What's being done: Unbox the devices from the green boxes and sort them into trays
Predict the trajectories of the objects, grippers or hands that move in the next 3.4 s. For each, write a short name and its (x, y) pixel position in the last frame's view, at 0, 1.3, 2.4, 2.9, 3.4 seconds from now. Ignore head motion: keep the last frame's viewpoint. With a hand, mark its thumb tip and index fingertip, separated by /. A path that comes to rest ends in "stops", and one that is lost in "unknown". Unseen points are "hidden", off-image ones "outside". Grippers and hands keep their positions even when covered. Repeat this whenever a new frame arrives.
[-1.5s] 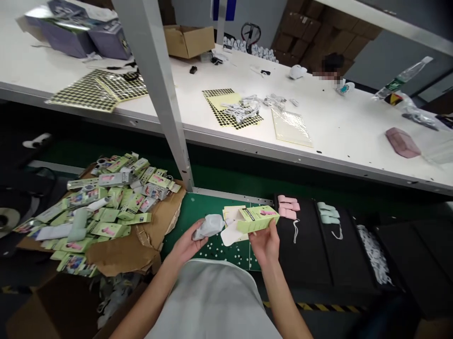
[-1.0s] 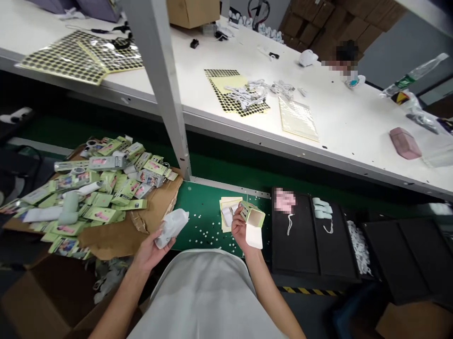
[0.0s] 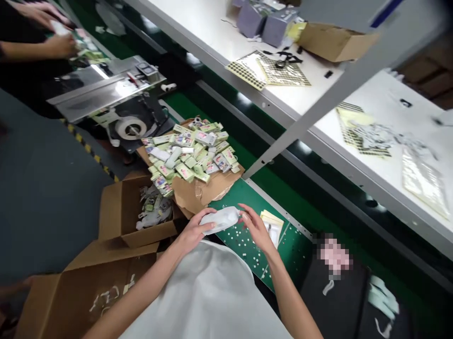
mint green handheld device: (218, 221) (261, 230) (226, 222) (205, 236) (193, 237)
white plastic sleeve: (223, 219) (317, 241) (257, 211) (247, 218) hidden
small white cable: hidden (273, 223) (248, 219) (248, 217) (248, 214)
left hand: (216, 224)/(215, 213) (268, 220)/(266, 218) (226, 212)/(226, 210) (206, 224)/(204, 222) (194, 227)/(191, 224)
right hand: (242, 214)/(238, 205) (320, 252)/(325, 262) (263, 211)/(259, 209) (241, 223)/(243, 216) (244, 227)/(244, 224)

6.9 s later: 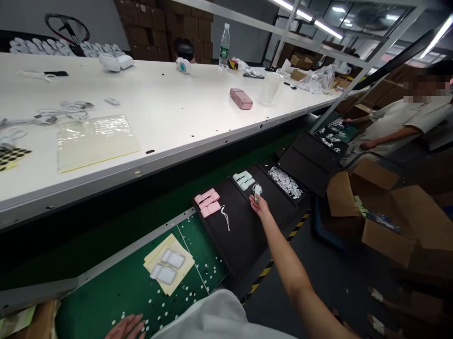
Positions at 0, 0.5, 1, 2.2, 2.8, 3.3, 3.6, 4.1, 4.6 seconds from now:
mint green handheld device: (256, 191) (253, 185) (253, 187) (242, 205) stops
pink handheld device with strap: (211, 209) (211, 209) (211, 209) (211, 209) (211, 209) (213, 217) (215, 220) (176, 250) (124, 304)
right hand: (256, 194)/(254, 195) (249, 186)/(248, 190) (251, 190)/(250, 195) (150, 332)/(147, 338) (201, 231)/(200, 220) (217, 222)/(216, 209) (211, 227)/(219, 220) (177, 261)/(184, 249) outside

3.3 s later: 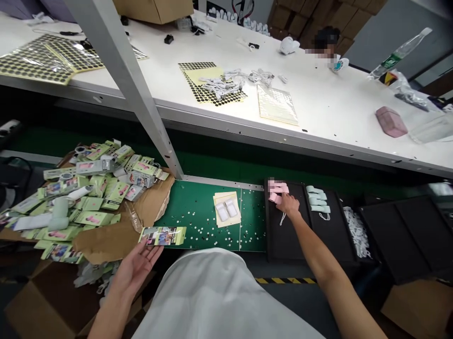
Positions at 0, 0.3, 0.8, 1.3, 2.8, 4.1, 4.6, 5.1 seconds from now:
green product box: (163, 235) (168, 236) (179, 230) (197, 232) (184, 236) (197, 237) (180, 228) (194, 218)
pink handheld device with strap: (276, 199) (280, 202) (241, 199) (236, 203) stops
left hand: (149, 240)/(150, 235) (153, 241)/(155, 235) (164, 235)/(164, 231) (184, 224)/(182, 220) (194, 221)/(191, 216) (205, 245)/(205, 233) (192, 230)/(191, 213) (177, 211)/(183, 210)
right hand: (279, 205)/(282, 195) (276, 204)/(282, 204) (238, 206)/(244, 203) (211, 217)/(204, 218) (210, 214)/(206, 212) (213, 228)/(202, 233) (209, 224)/(206, 232) (195, 226)/(201, 210)

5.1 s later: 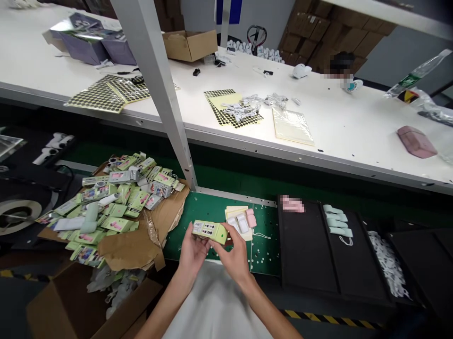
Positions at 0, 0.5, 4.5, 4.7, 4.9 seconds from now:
green product box: (210, 231) (224, 227) hidden (192, 264) (203, 258)
left hand: (194, 223)/(200, 222) (212, 237)/(207, 230) unknown
right hand: (212, 240)/(218, 223) (238, 226)/(233, 224) unknown

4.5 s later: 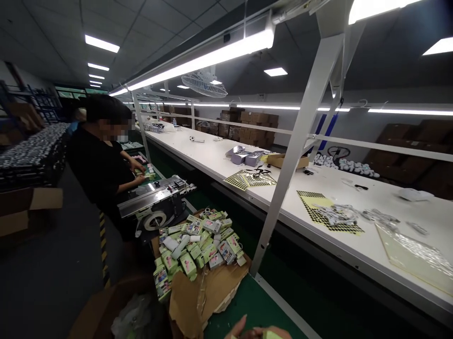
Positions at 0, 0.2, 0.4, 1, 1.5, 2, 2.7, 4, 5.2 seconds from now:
green product box: hidden outside outside outside outside outside (290, 324) (301, 319) outside
device wrapped in white sleeve: hidden hidden hidden hidden outside (261, 312) (247, 311) (258, 319) outside

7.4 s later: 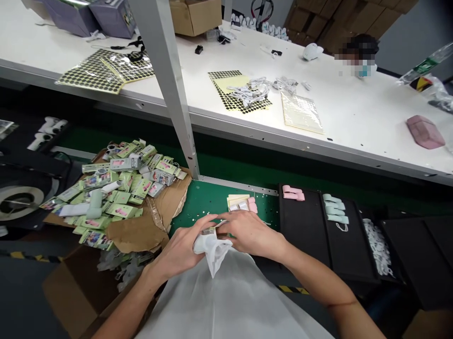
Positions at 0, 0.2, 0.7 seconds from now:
device wrapped in white sleeve: (212, 250) (213, 252) (185, 230)
left hand: (211, 247)/(217, 215) (215, 250)/(219, 221) (203, 233)/(197, 226)
right hand: (223, 236)/(218, 244) (225, 241)/(226, 250) (228, 235)/(224, 233)

